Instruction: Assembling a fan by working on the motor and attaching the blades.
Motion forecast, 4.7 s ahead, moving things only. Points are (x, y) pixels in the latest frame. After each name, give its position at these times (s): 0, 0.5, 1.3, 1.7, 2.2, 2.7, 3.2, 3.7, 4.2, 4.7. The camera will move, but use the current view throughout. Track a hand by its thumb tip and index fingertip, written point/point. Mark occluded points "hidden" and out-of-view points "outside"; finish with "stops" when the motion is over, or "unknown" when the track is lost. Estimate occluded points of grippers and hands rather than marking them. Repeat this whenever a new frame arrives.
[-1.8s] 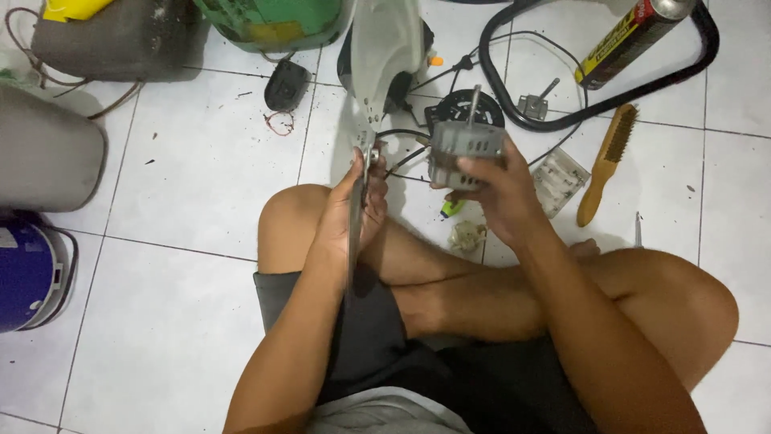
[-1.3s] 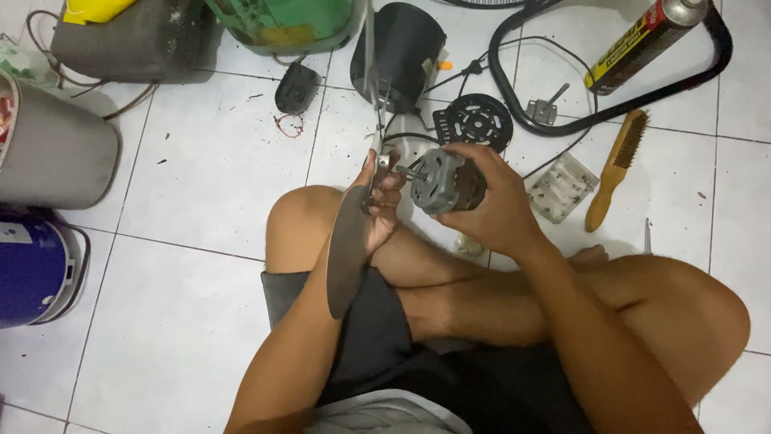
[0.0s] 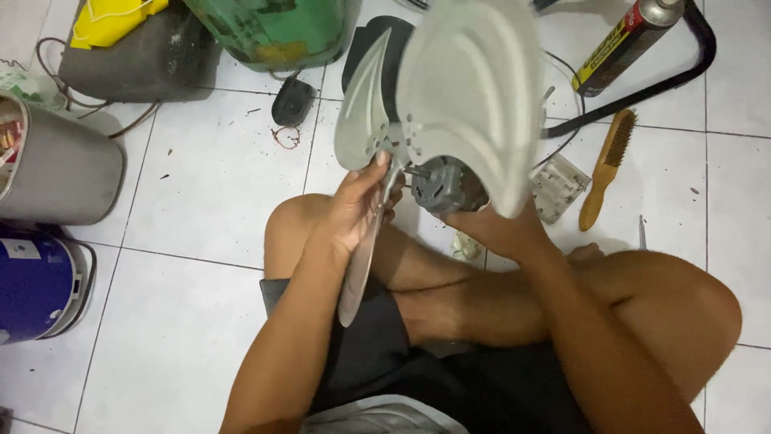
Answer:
silver three-blade fan propeller: (395, 157) (421, 161) (420, 183) (419, 167) (428, 163) (439, 167) (444, 177) (435, 179) (449, 164) (461, 151)
gray metal fan motor: (447, 186) (443, 196) (458, 181) (438, 191) (456, 187) (461, 180) (444, 180) (452, 184) (450, 182) (454, 174)
left hand: (380, 154)/(385, 178) (415, 165)/(413, 157) (417, 164)/(412, 166) (418, 166)/(402, 158) (422, 168)/(419, 193) (428, 199)/(441, 206) (418, 224)/(394, 221) (452, 209)/(444, 153) (391, 194)/(395, 161) (439, 219)/(430, 229)
right hand: (448, 206)/(457, 154) (456, 201)/(473, 184) (455, 212)/(468, 198) (438, 204)/(459, 184) (447, 195)/(467, 169) (443, 209)/(473, 157) (460, 193)/(468, 149) (454, 204)/(465, 166) (470, 194)/(468, 163) (475, 147)/(480, 151)

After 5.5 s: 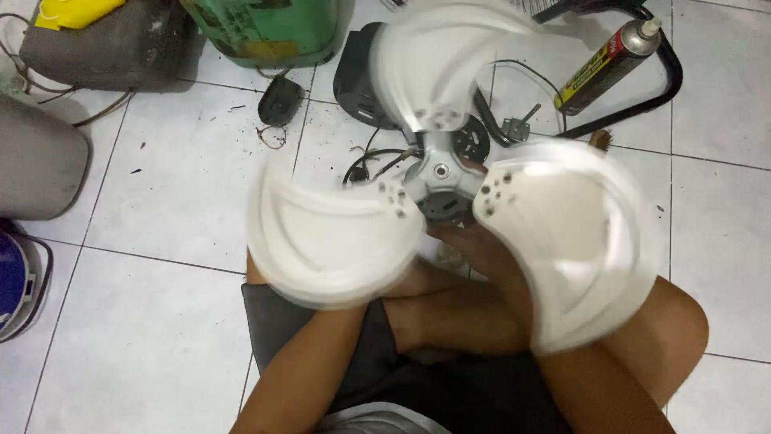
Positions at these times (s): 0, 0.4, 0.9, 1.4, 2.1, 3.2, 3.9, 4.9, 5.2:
silver three-blade fan propeller: (441, 170) (443, 173) (445, 166) (450, 159) (441, 167) (443, 172) (437, 192) (436, 188) (430, 192)
gray metal fan motor: (445, 197) (441, 192) (434, 192) (447, 185) (442, 185) (454, 191) (467, 203) (455, 202) (449, 204)
left hand: (419, 207)/(413, 224) (426, 198)/(428, 197) (432, 207)/(426, 199) (428, 203)/(416, 204) (424, 216)/(419, 225) (405, 173)/(421, 181) (442, 180)/(439, 200) (434, 175)/(430, 196) (428, 180)/(424, 200)
right hand: (415, 215)/(437, 167) (453, 218)/(475, 163) (472, 175)/(455, 178) (437, 213)/(457, 172) (437, 228)/(450, 188) (443, 221)/(465, 166) (433, 221)/(447, 174) (429, 204)/(439, 192) (437, 215)/(434, 192)

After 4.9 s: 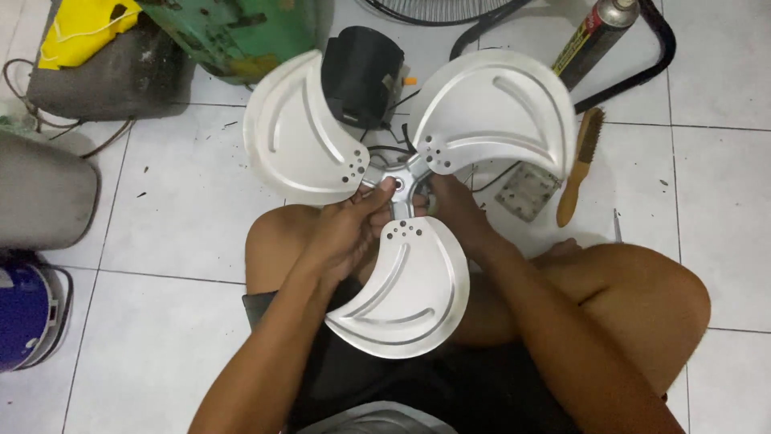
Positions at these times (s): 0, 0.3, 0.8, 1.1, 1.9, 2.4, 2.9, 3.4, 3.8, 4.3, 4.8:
silver three-blade fan propeller: (398, 184) (396, 188) (385, 188) (379, 192) (369, 187) (378, 191) (375, 190) (369, 200) (378, 195) (365, 190) (370, 190)
gray metal fan motor: (418, 197) (414, 199) (408, 197) (398, 194) stops
green-handled screwdriver: (437, 210) (437, 210) (437, 210) (437, 210) (455, 199) (419, 201) (439, 190) (425, 203) (423, 205) (436, 213) hidden
left hand: (394, 171)/(394, 192) (393, 177)/(392, 197) (381, 179)/(380, 200) (378, 179)/(370, 200) (373, 171)/(361, 199) (379, 183)/(375, 203) (378, 181)/(375, 203) (372, 188)/(368, 209) (379, 187)/(373, 209) (366, 175)/(357, 198) (370, 175)/(364, 198)
right hand: (401, 201)/(413, 188) (412, 211)/(408, 189) (410, 220)/(420, 180) (487, 187)/(478, 180) (449, 204)/(452, 209) (406, 207)/(414, 197) (441, 197)/(444, 176) (415, 210)/(420, 198) (411, 207)/(420, 212) (439, 201)/(443, 222) (403, 210)/(428, 169)

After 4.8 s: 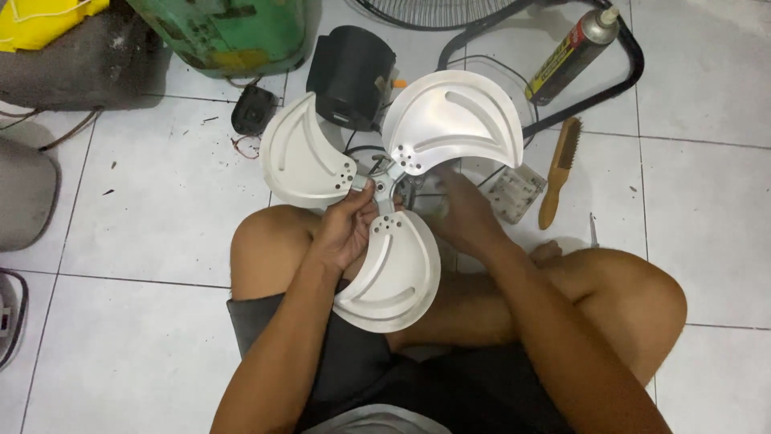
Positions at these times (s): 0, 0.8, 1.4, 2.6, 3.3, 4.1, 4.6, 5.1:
silver three-blade fan propeller: (381, 186) (429, 143) (211, 127) (171, 172) (191, 167) stops
gray metal fan motor: (404, 190) (425, 188) (440, 187) (403, 204) (414, 194) (420, 181) stops
left hand: (374, 171)/(368, 194) (410, 121)/(433, 125) (194, 128)/(206, 133) (182, 187)/(179, 179) (381, 188)/(381, 166) (391, 192)/(396, 212) (391, 193)/(398, 205) (369, 161)/(397, 191)
right hand: (406, 207)/(428, 167) (406, 207)/(410, 207) (423, 175)/(438, 159) (413, 183)/(412, 175) (421, 160)/(417, 171) (421, 159)/(419, 157) (419, 160)/(427, 154) (406, 170)/(426, 153)

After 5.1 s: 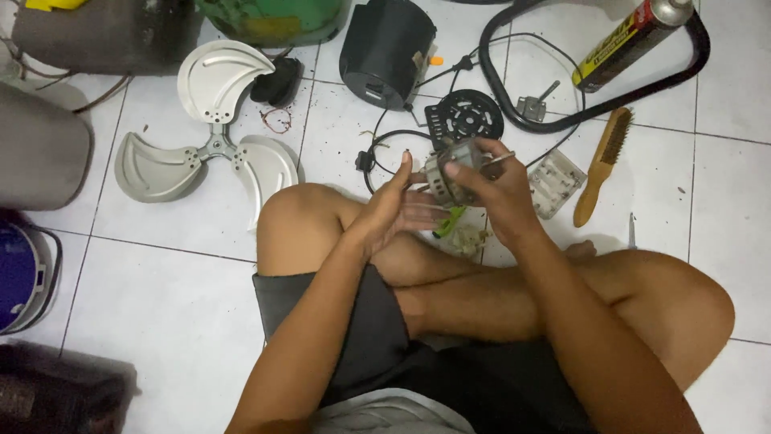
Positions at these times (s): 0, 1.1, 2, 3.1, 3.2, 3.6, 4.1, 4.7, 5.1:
gray metal fan motor: (458, 174) (418, 195) (445, 179) (379, 170) (376, 169) (379, 167) (383, 162) (398, 169) (400, 168)
left hand: (405, 148)/(429, 180) (398, 154)/(417, 172) (426, 175)/(435, 144) (349, 141)/(384, 145) (347, 139)/(385, 139) (347, 135)/(385, 143) (357, 131)/(385, 143) (343, 137)/(391, 143) (370, 141)/(395, 146)
right hand: (446, 161)/(466, 141) (453, 176)/(443, 163) (423, 200)/(442, 174) (520, 148)/(514, 146) (514, 148)/(508, 143) (495, 153)/(491, 149) (488, 152)/(484, 152) (486, 141)/(482, 149) (503, 126)/(503, 136)

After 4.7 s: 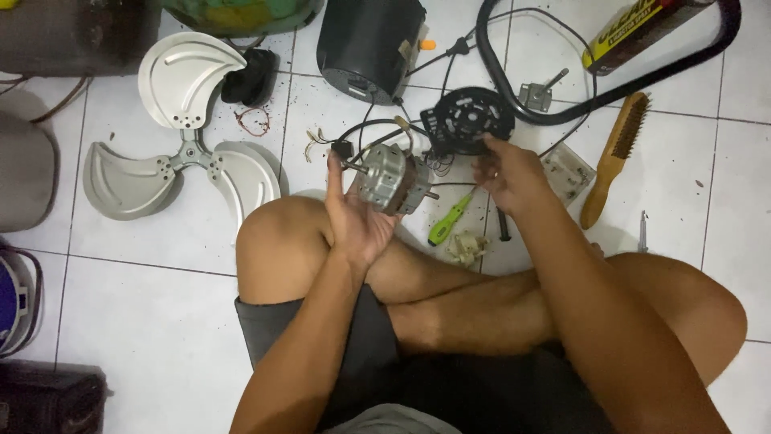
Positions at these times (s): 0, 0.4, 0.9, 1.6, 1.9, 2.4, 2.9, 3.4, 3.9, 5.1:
gray metal fan motor: (392, 180) (393, 178) (377, 181) (374, 168) (398, 171) (395, 170) (391, 178) (355, 202) (347, 205) (344, 178)
black perforated motor cover plate: (472, 121) (482, 114) (490, 128) (478, 158) (473, 160) (466, 164) (490, 153) (507, 142) (498, 145) (495, 138)
left hand: (328, 150)/(383, 150) (359, 152)/(387, 152) (343, 150)/(394, 148) (349, 157)/(385, 144) (374, 160)/(395, 153) (365, 154)/(394, 146) (357, 158)/(372, 147) (333, 163)/(380, 153) (324, 179)/(377, 164) (314, 169)/(362, 148)
right hand: (488, 138)/(484, 145) (507, 127)/(507, 138) (547, 111)/(508, 103) (527, 126)/(500, 122) (517, 127)/(492, 127) (513, 130)/(485, 130) (545, 114)/(514, 117) (560, 111)/(542, 117) (551, 112)/(528, 118) (513, 146)/(509, 136)

